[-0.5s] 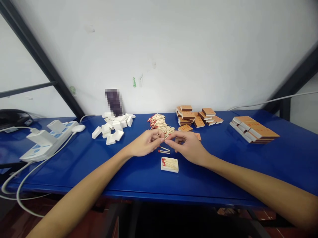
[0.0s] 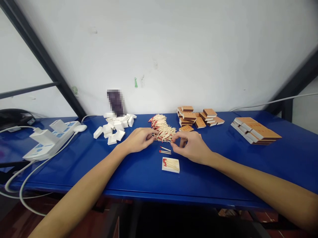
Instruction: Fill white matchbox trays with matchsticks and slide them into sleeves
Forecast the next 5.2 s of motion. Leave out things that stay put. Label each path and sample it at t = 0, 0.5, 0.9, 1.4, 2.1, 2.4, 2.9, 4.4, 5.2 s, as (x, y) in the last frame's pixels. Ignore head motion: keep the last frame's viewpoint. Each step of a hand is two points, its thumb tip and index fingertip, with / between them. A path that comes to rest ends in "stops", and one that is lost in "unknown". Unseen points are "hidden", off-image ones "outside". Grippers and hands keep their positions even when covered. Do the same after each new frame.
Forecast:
red-tipped matchstick: (169, 141) (165, 147) hidden hidden hidden hidden hidden hidden hidden
left hand: (155, 137)/(159, 135) (162, 141)/(163, 141) (163, 140)/(158, 142) (161, 140)/(161, 141) (162, 152)/(163, 154) (167, 163)/(164, 158) (162, 151)/(163, 153) (156, 141)/(154, 142) (156, 142)/(153, 143)
right hand: (173, 144)/(173, 144) (169, 148)/(168, 152) (165, 151)/(167, 153) (169, 151)/(168, 152) (169, 155)/(169, 154) (171, 154)/(169, 154) (171, 154)/(170, 155) (170, 145)/(167, 147) (172, 145)/(167, 146)

